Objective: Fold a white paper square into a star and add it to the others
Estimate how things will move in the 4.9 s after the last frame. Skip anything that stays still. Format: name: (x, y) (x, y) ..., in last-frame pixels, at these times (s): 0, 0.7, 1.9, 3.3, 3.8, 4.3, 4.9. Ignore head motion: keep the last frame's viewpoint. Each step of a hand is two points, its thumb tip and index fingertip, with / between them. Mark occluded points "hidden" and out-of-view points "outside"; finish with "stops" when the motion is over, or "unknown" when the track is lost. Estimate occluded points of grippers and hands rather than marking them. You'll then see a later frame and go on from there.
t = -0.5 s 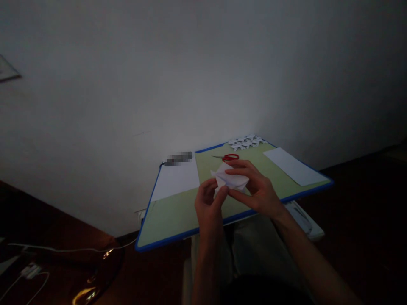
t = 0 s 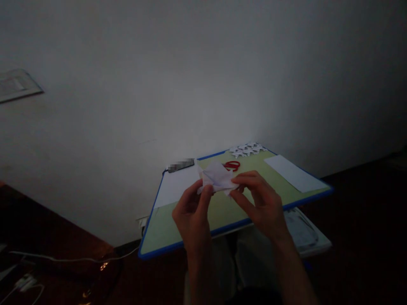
folded white paper: (218, 177) (221, 183) (226, 185) (225, 183) stops
left hand: (209, 184)/(202, 179) (210, 190)/(205, 187) (219, 192)/(211, 189) (211, 190)/(205, 189) (218, 189)/(203, 187) (213, 189)/(201, 188) (211, 189)/(204, 186)
right hand: (233, 193)/(232, 184) (236, 198)/(240, 196) (242, 200)/(242, 202) (231, 197)/(242, 186) (231, 198)/(241, 187) (238, 196)/(243, 198) (242, 197)/(247, 200)

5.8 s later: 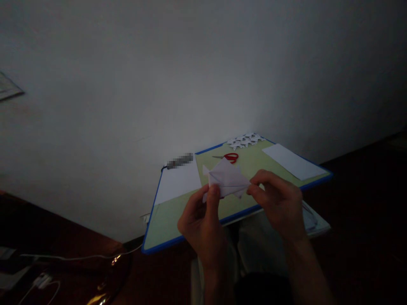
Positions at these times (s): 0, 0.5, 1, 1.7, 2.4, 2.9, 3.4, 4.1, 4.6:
folded white paper: (226, 178) (228, 178) (231, 179) (225, 178) (227, 175) (230, 173) (231, 178) (240, 182) (241, 191)
left hand: (215, 184)/(212, 186) (215, 185)/(212, 186) (218, 185)/(215, 186) (211, 185)/(210, 185) (216, 183)/(215, 184) (214, 182)/(212, 175) (222, 184)/(221, 182) (234, 189)/(234, 189) (237, 189)/(235, 186)
right hand: (246, 187)/(249, 194) (233, 190)/(238, 192) (227, 192)/(233, 194) (240, 182)/(226, 195) (241, 182)/(235, 194) (239, 180)/(239, 193) (243, 180)/(245, 190) (238, 180)/(244, 173) (242, 181)/(241, 178)

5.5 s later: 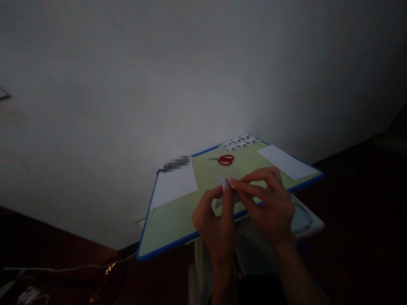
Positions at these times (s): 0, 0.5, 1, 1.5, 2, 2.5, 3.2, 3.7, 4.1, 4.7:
folded white paper: (232, 189) (230, 185) (226, 182) (225, 183) (227, 184) (237, 187) (227, 177) stops
left hand: (229, 188)/(229, 189) (223, 187)/(221, 186) (215, 183)/(215, 187) (211, 185)/(217, 189) (214, 187)/(218, 191) (231, 191)/(227, 185) (225, 188)/(221, 188) (224, 188)/(222, 185) stops
right hand: (238, 186)/(231, 182) (237, 195)/(223, 183) (239, 177)/(240, 179) (242, 176)/(241, 184) (246, 174)/(246, 186) (249, 173)/(244, 167) (234, 187)/(236, 177) stops

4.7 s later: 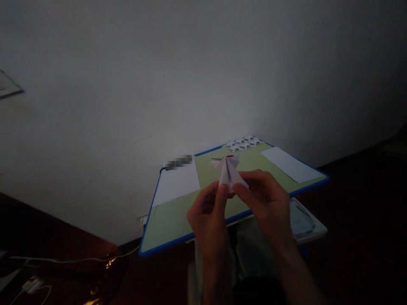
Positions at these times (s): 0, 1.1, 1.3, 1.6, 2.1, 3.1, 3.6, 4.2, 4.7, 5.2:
folded white paper: (230, 175) (235, 180) (233, 183) (235, 185) (231, 189) (229, 202) (228, 204) (230, 207) (233, 201) (230, 193)
left hand: (225, 186)/(223, 183) (230, 192)/(225, 197) (229, 191)/(225, 198) (230, 191)/(222, 186) (230, 192)/(225, 199) (218, 193)/(217, 197) (212, 192)/(214, 198) (214, 199)/(217, 194) (219, 202)/(217, 196) (217, 192)/(212, 190)
right hand: (235, 186)/(240, 178) (234, 191)/(243, 185) (234, 194)/(243, 188) (235, 196)/(244, 189) (233, 201)/(241, 194) (231, 210)/(236, 201) (228, 213)/(232, 203) (230, 216)/(235, 206) (234, 206)/(235, 193) (238, 193)/(235, 186)

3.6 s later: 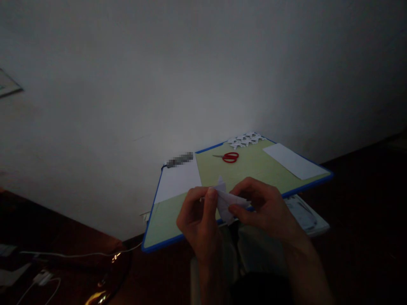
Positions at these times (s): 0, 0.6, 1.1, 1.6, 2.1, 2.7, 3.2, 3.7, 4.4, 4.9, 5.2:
folded white paper: (228, 202) (230, 205) (233, 199) (230, 191) (229, 186) (229, 185) (227, 184) (229, 176) (230, 176) (229, 173) (224, 174)
left hand: (212, 190)/(214, 196) (214, 197)/(216, 192) (219, 200)/(217, 193) (217, 190)/(212, 187) (222, 189)/(204, 173) (230, 190)/(229, 198) (226, 191)/(227, 194) (234, 190)/(234, 192) (229, 190)/(232, 201) (227, 187)/(231, 196) (223, 182)/(228, 190)
right hand: (228, 210)/(233, 201) (230, 214)/(235, 204) (234, 204)/(235, 191) (239, 191)/(235, 184) (238, 196)/(236, 184) (238, 193)/(235, 180) (235, 195)/(234, 181) (236, 188)/(236, 171) (240, 183)/(247, 164) (240, 180)/(244, 166) (234, 184)/(240, 175)

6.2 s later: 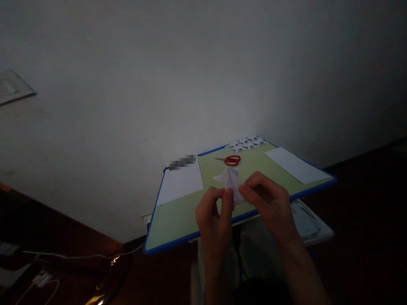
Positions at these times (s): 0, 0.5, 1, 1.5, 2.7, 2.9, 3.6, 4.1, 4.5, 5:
folded white paper: (232, 183) (234, 183) (234, 187) (237, 191) (242, 202) (241, 204) (232, 204) (234, 183) (233, 185) (231, 182)
left hand: (229, 191)/(231, 202) (232, 192)/(231, 195) (230, 192)/(228, 194) (234, 194)/(233, 199) (239, 204)/(236, 204) (239, 204)/(238, 206) (225, 198)/(223, 201) (238, 195)/(232, 192) (235, 194)/(229, 190) (228, 191)/(230, 193)
right hand: (239, 187)/(247, 197) (241, 186)/(245, 192) (243, 189)/(246, 193) (243, 192)/(247, 198) (242, 207)/(249, 185) (242, 205)/(246, 197) (234, 208)/(235, 203) (241, 190)/(252, 173) (240, 200)/(239, 172) (237, 191)/(244, 192)

